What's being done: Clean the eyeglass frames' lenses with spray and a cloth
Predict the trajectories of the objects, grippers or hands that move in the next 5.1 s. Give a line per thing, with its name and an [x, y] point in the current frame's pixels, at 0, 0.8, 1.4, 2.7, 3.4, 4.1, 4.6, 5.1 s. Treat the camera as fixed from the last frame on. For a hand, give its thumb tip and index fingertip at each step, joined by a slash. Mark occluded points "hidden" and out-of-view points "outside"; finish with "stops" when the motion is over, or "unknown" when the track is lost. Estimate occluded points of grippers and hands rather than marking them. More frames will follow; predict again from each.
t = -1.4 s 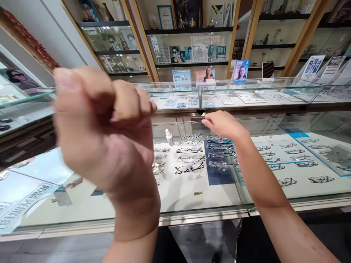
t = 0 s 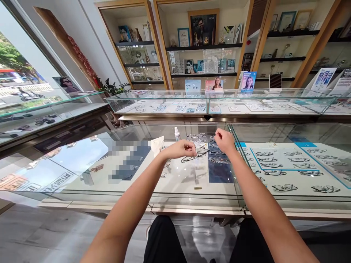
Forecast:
black-framed eyeglasses: [194, 155] [201, 134] [203, 135] [204, 132] [207, 133] [206, 128] [203, 133] [204, 135]
left hand: [196, 156]/[195, 157] [203, 134]/[201, 137] [206, 139]/[203, 138] [204, 137]/[203, 136] [208, 140]/[205, 139] [202, 134]/[199, 133] [205, 138]/[194, 135] [208, 140]/[199, 136]
right hand: [217, 137]/[219, 138] [210, 141]/[211, 142] [205, 138]/[206, 141] [221, 128]/[222, 127] [214, 134]/[221, 125] [214, 137]/[212, 131] [204, 135]/[201, 136] [204, 136]/[203, 138]

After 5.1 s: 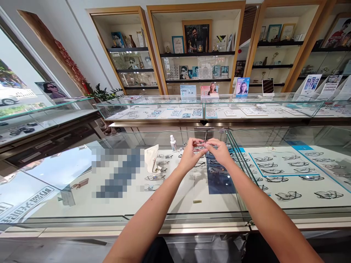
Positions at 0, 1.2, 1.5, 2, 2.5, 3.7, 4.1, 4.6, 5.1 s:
black-framed eyeglasses: [204, 144] [207, 143] [205, 145] [202, 144] [207, 141] [211, 142] [210, 142] [211, 141] [213, 138]
small white spray bottle: [173, 143] [179, 140] [184, 145] [193, 146] [193, 146] [171, 143] stops
cream cleaning cloth: [152, 159] [152, 159] [152, 159] [152, 159] [152, 159] [152, 159] [146, 155] [139, 136] [174, 133]
left hand: [208, 149]/[198, 145] [176, 129]/[182, 135] [180, 130]/[187, 146] [194, 138]/[197, 148] [197, 142]/[197, 149] [176, 145]/[166, 140] [161, 144]/[154, 144] [148, 133]/[140, 136] [168, 137]/[167, 142]
right hand: [204, 144]/[202, 147] [207, 142]/[204, 145] [205, 144]/[202, 147] [204, 147]/[200, 150] [208, 142]/[205, 145] [212, 140]/[208, 142] stops

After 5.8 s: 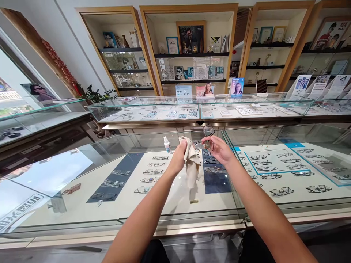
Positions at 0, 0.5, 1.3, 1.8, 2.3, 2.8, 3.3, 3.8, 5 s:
black-framed eyeglasses: [207, 139] [206, 141] [203, 140] [202, 141] [203, 139] [203, 139] [201, 139] [201, 140] [200, 150]
cream cleaning cloth: [190, 161] [192, 161] [194, 165] [193, 166] [195, 169] [200, 170] [202, 167] [199, 165] [194, 156]
left hand: [188, 138]/[195, 149] [192, 142]/[187, 150] [196, 143]/[194, 148] [201, 147]/[198, 151] [205, 146]/[201, 152] [206, 149]/[208, 143] [208, 153]/[208, 149] [202, 145]/[204, 147] [195, 141]/[194, 143]
right hand: [210, 138]/[207, 140] [209, 141]/[205, 144] [204, 140]/[201, 143] [203, 141]/[200, 143] [205, 140]/[201, 142] [204, 142]/[201, 143] [204, 142]/[201, 144] [202, 144]/[202, 146] [201, 149]/[202, 150]

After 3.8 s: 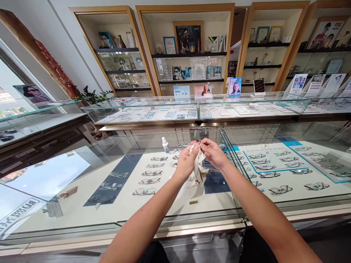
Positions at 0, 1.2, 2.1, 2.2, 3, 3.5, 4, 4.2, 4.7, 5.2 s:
black-framed eyeglasses: [199, 140] [198, 150] [197, 149] [197, 152] [194, 156] [194, 152] [205, 148] [204, 149] [202, 143] [199, 146]
cream cleaning cloth: [197, 167] [193, 156] [196, 153] [195, 156] [191, 166] [189, 163] [143, 150] [145, 154] [146, 163] [146, 163]
left hand: [200, 145]/[202, 147] [193, 142]/[193, 144] [200, 149]/[196, 143] [199, 147]/[195, 145] [192, 142]/[193, 147] [174, 140]/[181, 144] [126, 138]/[133, 140] [133, 139]/[137, 140] [167, 136]/[169, 141] [201, 152]/[192, 138]
right hand: [200, 144]/[200, 146] [199, 149]/[200, 151] [198, 153]/[199, 153] [197, 154]/[196, 154] [195, 157]/[192, 157] [199, 157]/[199, 157] [206, 148]/[204, 148] [207, 149]/[205, 148] [207, 146]/[207, 147] [206, 147]/[208, 150]

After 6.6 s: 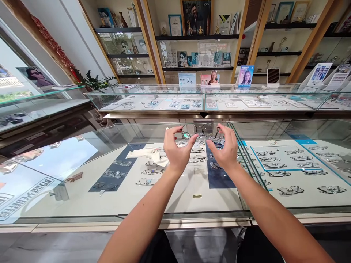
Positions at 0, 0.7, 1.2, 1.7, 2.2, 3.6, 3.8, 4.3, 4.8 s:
black-framed eyeglasses: [200, 131] [200, 132] [198, 130] [205, 128] [202, 126] [203, 125] [202, 125] [200, 125] [199, 126]
left hand: [197, 134]/[183, 129] [199, 135]/[184, 129] [195, 138]/[180, 128] [199, 135]/[186, 123] [197, 135]/[184, 122] [197, 132]/[187, 121] [198, 132]/[184, 119] stops
right hand: [208, 140]/[215, 126] [208, 139]/[215, 128] [207, 136]/[213, 125] [212, 135]/[220, 123] [211, 134]/[219, 122] [213, 132]/[219, 119] [211, 132]/[219, 119] [216, 130]/[215, 120] [219, 124]/[215, 123]

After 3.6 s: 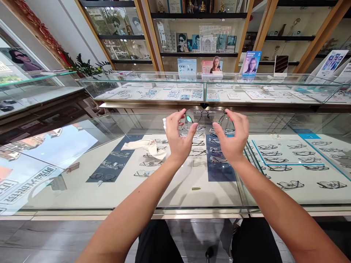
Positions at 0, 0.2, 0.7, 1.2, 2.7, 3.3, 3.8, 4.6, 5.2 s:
black-framed eyeglasses: [205, 115] [204, 115] [201, 116] [200, 117] [203, 117] [205, 118] [208, 120] [189, 157] [189, 154]
left hand: [197, 123]/[186, 110] [198, 124]/[183, 109] [197, 123]/[181, 111] [196, 123]/[182, 110] [198, 123]/[182, 115] [198, 118]/[197, 126] [203, 123]/[206, 133] [174, 108]/[172, 120] [178, 109]/[175, 121]
right hand: [216, 124]/[223, 109] [214, 124]/[223, 110] [220, 122]/[218, 111] [223, 115]/[218, 114] [226, 114]/[221, 115] [208, 128]/[207, 123] [209, 128]/[208, 129] [195, 159]/[195, 164] [195, 166]/[191, 159]

